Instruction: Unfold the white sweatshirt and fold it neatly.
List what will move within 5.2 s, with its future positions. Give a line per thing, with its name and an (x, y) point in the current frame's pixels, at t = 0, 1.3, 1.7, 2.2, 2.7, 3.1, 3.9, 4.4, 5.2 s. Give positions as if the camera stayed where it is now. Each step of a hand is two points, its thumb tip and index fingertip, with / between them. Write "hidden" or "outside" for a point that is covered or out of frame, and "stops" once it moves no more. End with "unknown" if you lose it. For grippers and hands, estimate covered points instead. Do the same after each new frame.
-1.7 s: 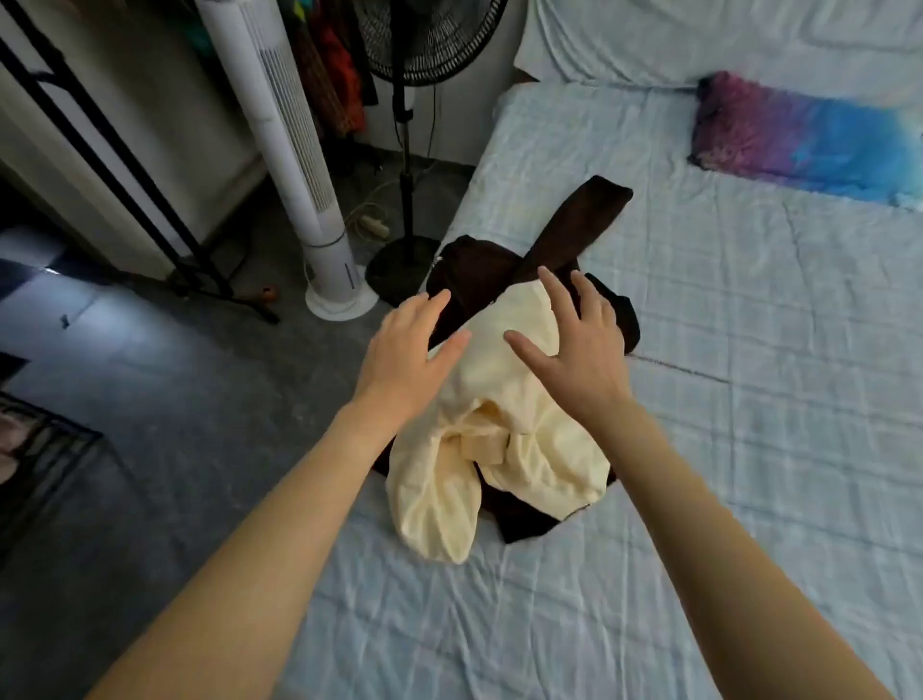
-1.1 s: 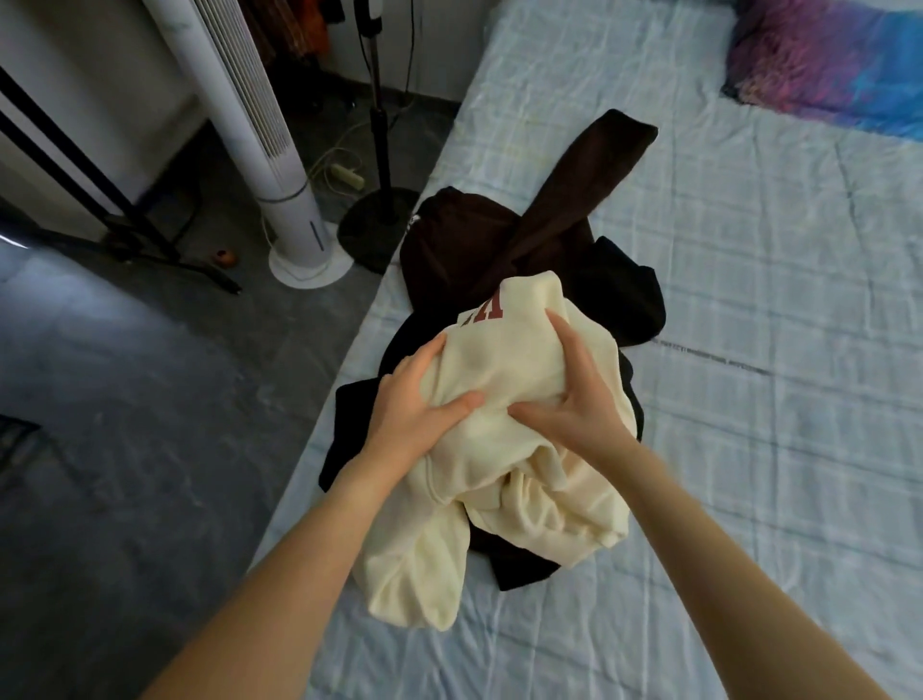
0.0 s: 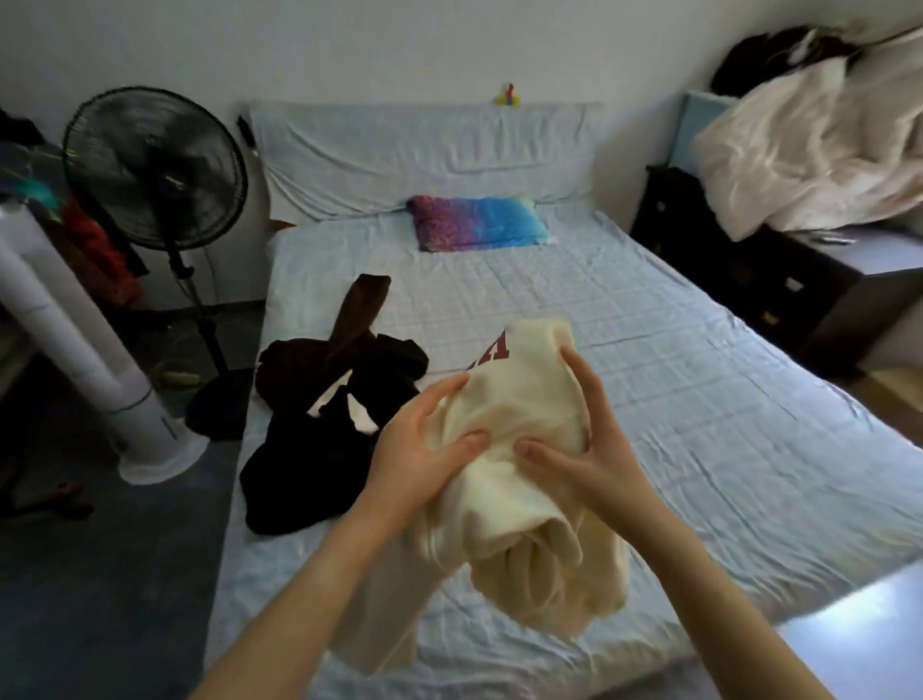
cream white hooded sweatshirt: (502, 483) (850, 404) (773, 378) (744, 437) (732, 455) (738, 435) (703, 350) (659, 405) (670, 399)
left hand: (490, 436)/(471, 379) (855, 368)/(835, 337) (775, 375)/(757, 350) (758, 442)/(740, 421) (727, 449)/(687, 466) (730, 426)/(695, 419) (648, 291)/(643, 264) (651, 386)/(636, 373) (709, 442)/(688, 430)
right hand: (516, 447)/(562, 352) (868, 373)/(884, 322) (800, 369)/(803, 330) (803, 414)/(789, 392) (707, 433)/(671, 415) (716, 412)/(691, 396) (691, 276)/(687, 255) (670, 381)/(657, 370) (731, 442)/(715, 426)

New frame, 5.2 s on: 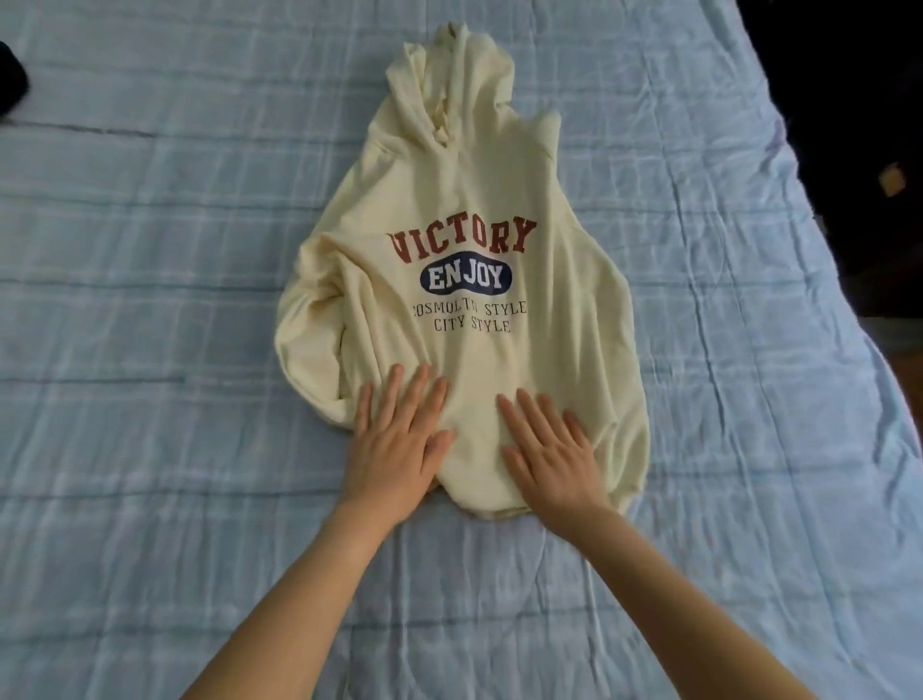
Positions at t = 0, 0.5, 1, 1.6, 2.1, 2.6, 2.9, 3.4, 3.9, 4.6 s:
cream white hooded sweatshirt: (469, 303) (467, 308) (468, 327) (473, 323) (478, 337) (459, 351) (369, 348) (383, 345) (277, 348) (174, 334)
left hand: (447, 432)/(437, 387) (451, 491)/(399, 431) (339, 474)/(321, 439) (375, 477)/(361, 426) (378, 535)/(349, 489) (299, 379)/(304, 376) (107, 315)/(112, 281) (172, 356)/(163, 321) (63, 364)/(67, 345) outside
right hand: (509, 442)/(506, 394) (548, 479)/(570, 424) (594, 467)/(604, 423) (624, 477)/(619, 433) (615, 491)/(624, 450) (327, 402)/(327, 335) (329, 399)/(310, 335) (175, 423)/(202, 364) (176, 431)/(176, 365) outside/(33, 439)

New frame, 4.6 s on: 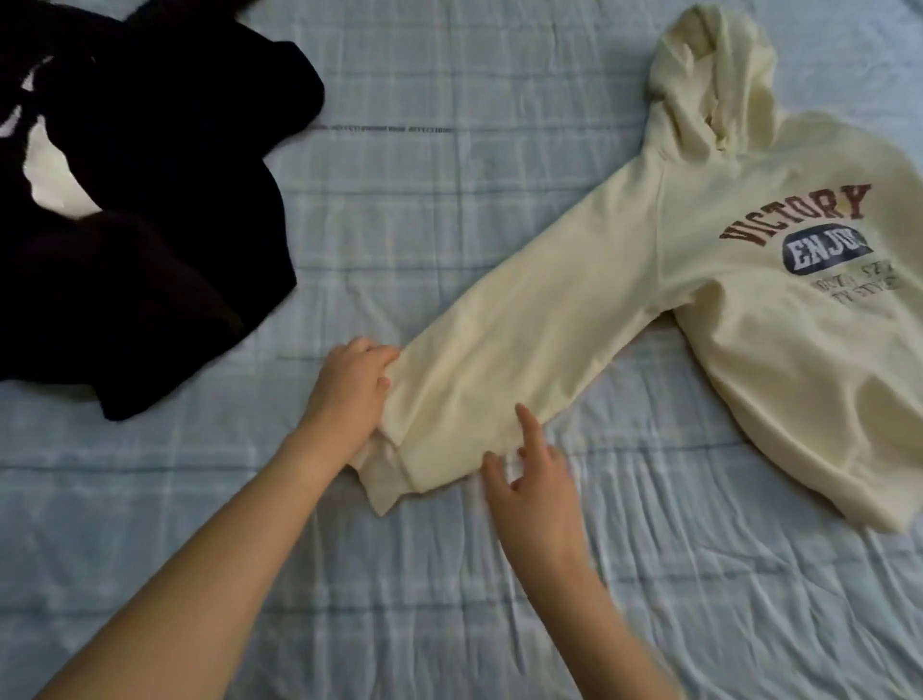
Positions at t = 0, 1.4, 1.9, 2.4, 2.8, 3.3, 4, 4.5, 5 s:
cream white hooded sweatshirt: (764, 274) (883, 289) (866, 308) (855, 305) (859, 307) (907, 325) (880, 331) (807, 329) (766, 328)
left hand: (385, 382)/(397, 353) (840, 438)/(800, 385) (834, 460)/(807, 409) (790, 485)/(758, 434) outside outside (897, 229)/(911, 196) (730, 294)/(717, 254) (868, 292)/(844, 248)
right hand: (489, 450)/(523, 401) (857, 448)/(849, 456) (845, 449)/(813, 403) outside outside outside outside (851, 426)/(819, 368) (870, 307)/(857, 276)

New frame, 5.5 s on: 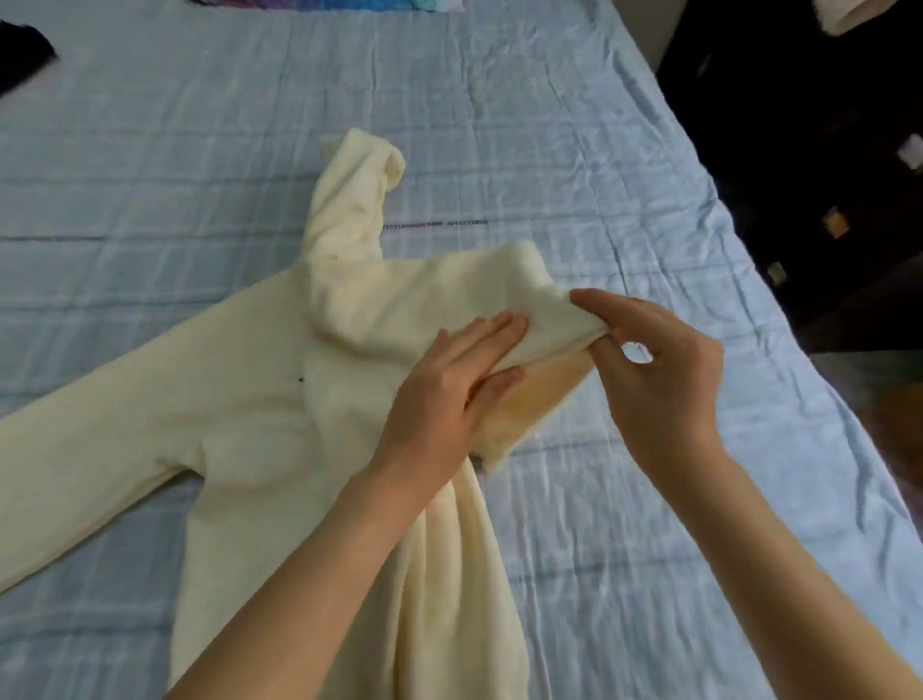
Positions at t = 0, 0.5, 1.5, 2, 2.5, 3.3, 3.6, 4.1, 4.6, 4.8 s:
cream white hooded sweatshirt: (339, 433) (393, 447) (518, 389) (545, 389) (598, 381) (507, 429) (427, 467) (376, 476) (385, 474) (410, 469)
left hand: (516, 364)/(519, 315) (567, 442)/(560, 407) (713, 403)/(711, 375) (764, 407)/(748, 370) (831, 375)/(836, 345) (717, 339)/(714, 323) (542, 341)/(536, 319) (270, 450)/(248, 423) (337, 431)/(340, 377) (354, 444)/(359, 398)
right hand: (595, 330)/(575, 294) (690, 436)/(684, 405) (837, 423)/(870, 367) (843, 427)/(875, 391) (907, 424)/outside (736, 376)/(748, 329) (585, 378)/(579, 325) (374, 466)/(373, 417) (467, 404)/(468, 361) (500, 420)/(495, 380)

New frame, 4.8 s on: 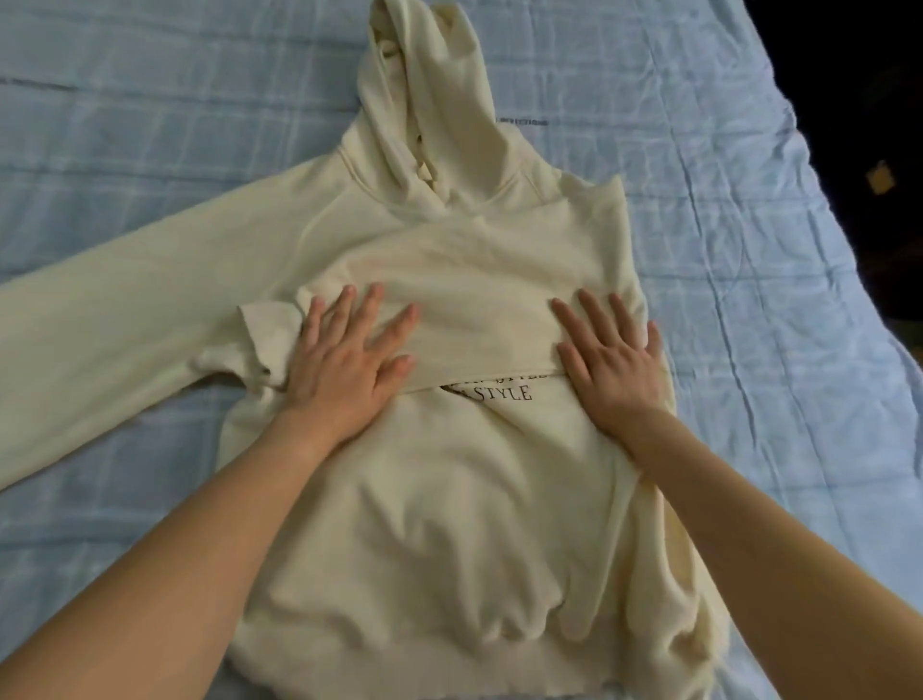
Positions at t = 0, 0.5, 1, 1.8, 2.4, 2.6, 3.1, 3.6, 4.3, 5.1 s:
cream white hooded sweatshirt: (461, 390) (461, 402) (444, 463) (442, 478) (335, 458) (227, 417) (92, 401) (246, 440) (435, 407) (445, 351)
left hand: (404, 358)/(405, 308) (301, 571)/(265, 527) outside/(177, 638) (418, 621)/(411, 546) outside outside outside (89, 353)/outside (544, 358)/(533, 269) (334, 304)/(331, 267)
right hand: (564, 344)/(559, 300) (649, 525)/(638, 474) (706, 636)/(707, 581) (527, 599)/(523, 526) (50, 439)/(30, 366) (19, 454)/(12, 397) (17, 462)/(31, 407) (449, 338)/(473, 281) (599, 359)/(597, 319) (538, 286)/(533, 248)

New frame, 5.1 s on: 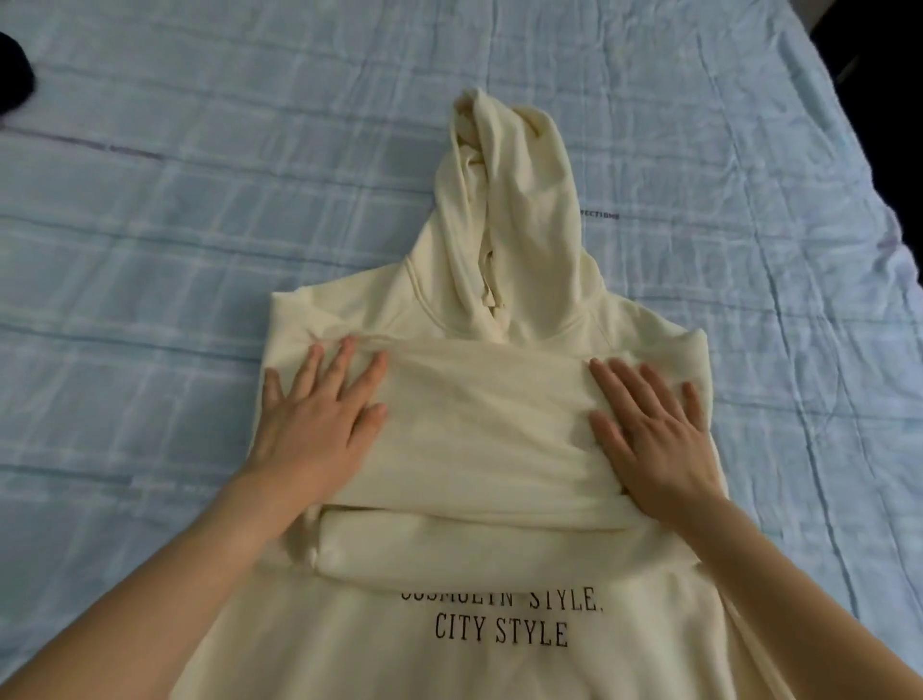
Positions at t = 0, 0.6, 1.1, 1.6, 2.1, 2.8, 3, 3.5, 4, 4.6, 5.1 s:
cream white hooded sweatshirt: (490, 469) (492, 397) (497, 513) (514, 559) (497, 649) (515, 543) (512, 480) (493, 496) (498, 495) (531, 631) outside
left hand: (377, 404)/(379, 358) (441, 229)/(441, 187) (403, 460)/(442, 397) (447, 266)/(477, 265) (518, 586)/(519, 507) (385, 353)/(364, 283) (386, 297)/(352, 247) (480, 436)/(462, 372) (451, 330)/(443, 298) (449, 448)/(421, 392) outside
right hand: (602, 411)/(598, 360) (567, 219)/(560, 168) (639, 474)/(612, 425) (622, 360)/(601, 300) (586, 587)/(579, 501) (635, 384)/(653, 315) (617, 314)/(646, 258) (528, 425)/(535, 365) (590, 338)/(587, 315) (723, 457)/(718, 424) outside

